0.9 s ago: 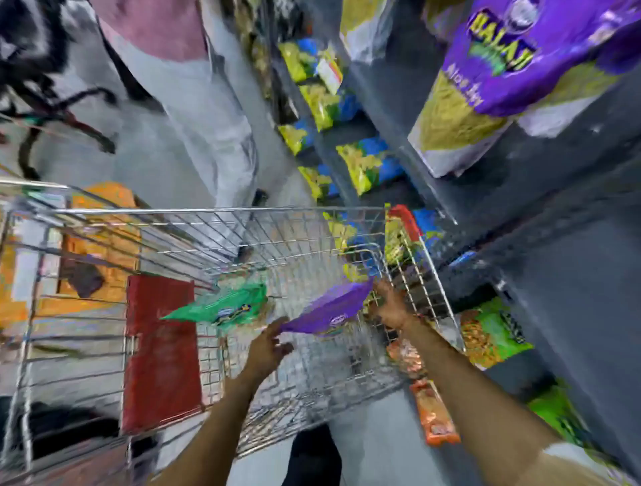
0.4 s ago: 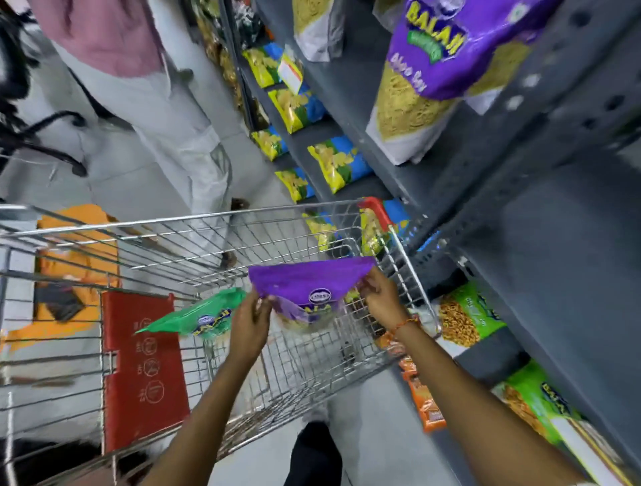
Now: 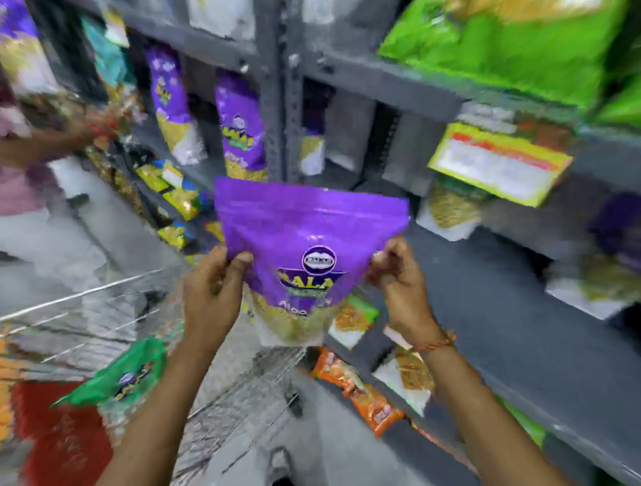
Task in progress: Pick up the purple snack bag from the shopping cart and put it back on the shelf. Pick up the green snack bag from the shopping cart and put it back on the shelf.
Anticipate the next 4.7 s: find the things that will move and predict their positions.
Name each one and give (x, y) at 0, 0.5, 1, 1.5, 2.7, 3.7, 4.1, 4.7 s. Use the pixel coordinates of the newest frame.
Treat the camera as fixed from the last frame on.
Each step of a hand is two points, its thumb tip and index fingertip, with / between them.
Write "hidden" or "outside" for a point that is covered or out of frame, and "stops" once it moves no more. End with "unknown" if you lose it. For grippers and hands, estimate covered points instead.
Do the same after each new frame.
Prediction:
purple Aloo Sev snack bag: (306, 263) outside outside outside outside stops
green Ratlami Sev snack bag: (125, 381) (125, 381) (125, 381) (125, 381) (125, 381) (139, 345) (244, 265) outside
left hand: (245, 253)/(253, 257) (597, 368)/(571, 413) outside/(593, 395) (616, 276)/outside (263, 313)/(275, 308) (102, 363)/(106, 357) (197, 243)/(207, 242) (541, 300)/(507, 320)
right hand: (375, 268)/(371, 261) outside outside outside (354, 317)/(358, 317) (180, 328)/(177, 323) (315, 262)/(309, 277) outside

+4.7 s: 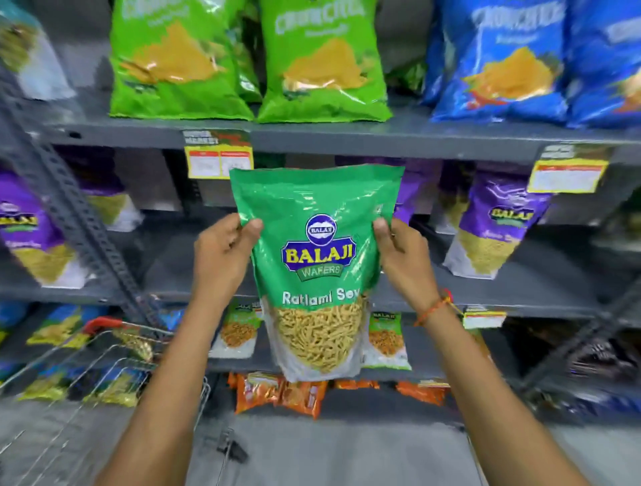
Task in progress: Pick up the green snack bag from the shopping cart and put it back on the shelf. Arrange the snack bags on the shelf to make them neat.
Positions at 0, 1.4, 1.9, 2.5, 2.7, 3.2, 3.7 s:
purple Aloo Sev snack bag: (405, 195) (405, 195) (405, 195) (373, 221) stops
green Ratlami Sev snack bag: (317, 271) (231, 210) (240, 221) (247, 221) stops
left hand: (258, 221)/(257, 241) (206, 190)/(209, 193) (220, 233)/(217, 223) (234, 242)/(227, 228) (233, 243)/(226, 229) (226, 244)/(210, 232) (352, 251)/(330, 227)
right hand: (375, 219)/(387, 246) (276, 199)/(279, 202) (369, 268)/(365, 269) (379, 252)/(390, 232) (378, 250)/(388, 229) (380, 253)/(396, 234) (472, 261)/(500, 257)

